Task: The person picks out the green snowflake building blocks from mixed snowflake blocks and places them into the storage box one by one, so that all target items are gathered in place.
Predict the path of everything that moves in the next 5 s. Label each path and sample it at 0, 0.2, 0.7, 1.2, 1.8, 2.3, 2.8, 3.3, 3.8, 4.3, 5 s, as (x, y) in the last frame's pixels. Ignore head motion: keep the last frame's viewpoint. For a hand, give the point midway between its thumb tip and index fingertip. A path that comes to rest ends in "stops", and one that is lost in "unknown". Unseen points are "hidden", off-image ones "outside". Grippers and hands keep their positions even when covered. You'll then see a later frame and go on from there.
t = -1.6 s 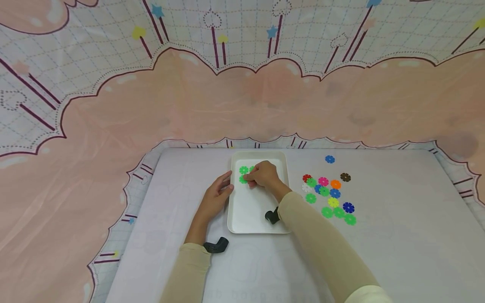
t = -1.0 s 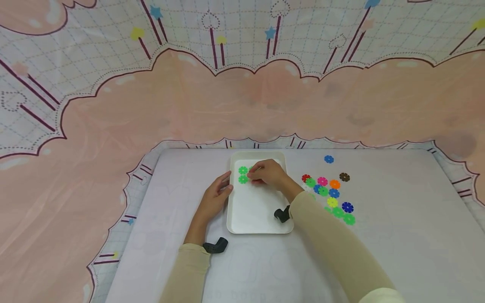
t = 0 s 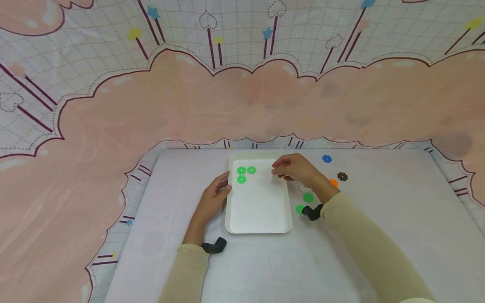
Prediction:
green snowflake block: (309, 182) (309, 182) (309, 182) (309, 182) (309, 182) (309, 181) (310, 181) (307, 180) (302, 177) (293, 174) (280, 172)
right hand: (267, 170) (274, 169) (289, 170) (300, 175) (303, 180) (304, 181) (305, 181) (302, 179) (296, 176) (288, 172) (275, 170)

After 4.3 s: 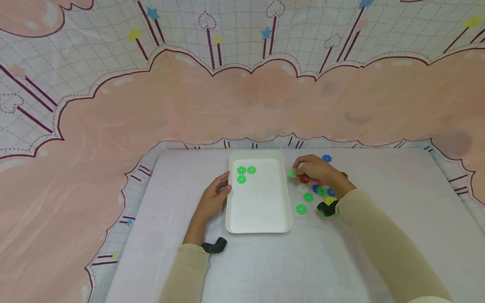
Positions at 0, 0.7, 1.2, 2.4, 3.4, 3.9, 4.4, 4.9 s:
green snowflake block: (293, 173) (280, 171) (267, 172) (252, 177) stops
right hand: (287, 172) (275, 169) (263, 170) (249, 176) stops

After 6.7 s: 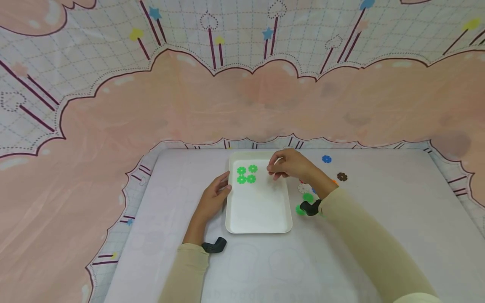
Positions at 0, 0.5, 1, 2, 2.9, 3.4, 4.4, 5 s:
green snowflake block: (322, 192) (322, 192) (322, 192) (322, 192) (321, 191) (321, 191) (312, 186) (296, 179)
right hand: (263, 169) (277, 169) (293, 173) (315, 187) (315, 191) (316, 191) (306, 185) (290, 176)

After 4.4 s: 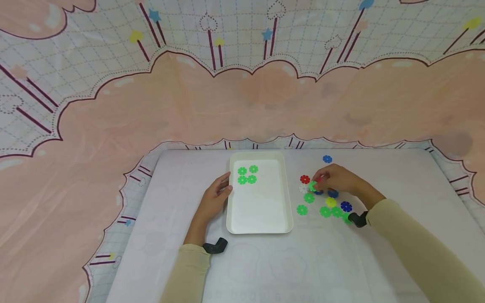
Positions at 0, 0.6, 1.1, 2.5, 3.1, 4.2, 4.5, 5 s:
green snowflake block: (312, 186) (296, 180) (280, 181) (245, 190) stops
right hand: (307, 185) (291, 177) (273, 179) (243, 188) stops

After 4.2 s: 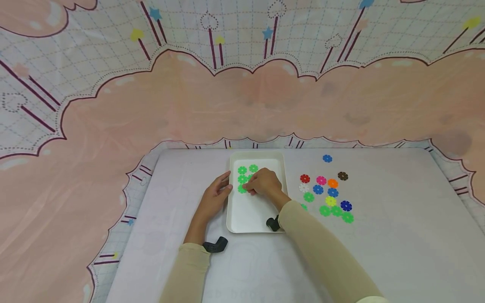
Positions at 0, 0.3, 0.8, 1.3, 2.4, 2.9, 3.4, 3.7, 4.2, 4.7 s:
right hand: (242, 188) (242, 188) (242, 188) (242, 188) (254, 185) (277, 190) (305, 197) (318, 201) (334, 211) (339, 215)

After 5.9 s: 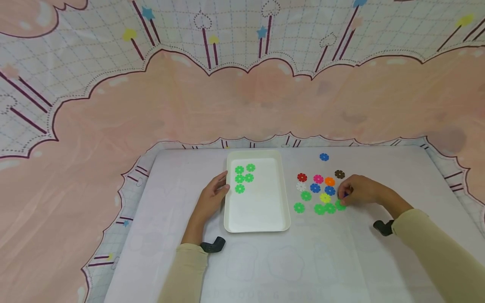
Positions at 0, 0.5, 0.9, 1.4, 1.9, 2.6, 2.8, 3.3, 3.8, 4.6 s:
green snowflake block: (340, 205) (333, 200) (325, 197) (312, 193) (297, 189) (273, 187) (267, 188) (257, 189) (252, 187) (249, 188)
right hand: (333, 201) (329, 197) (322, 194) (306, 191) (289, 189) (265, 184) (260, 186) (251, 188) stops

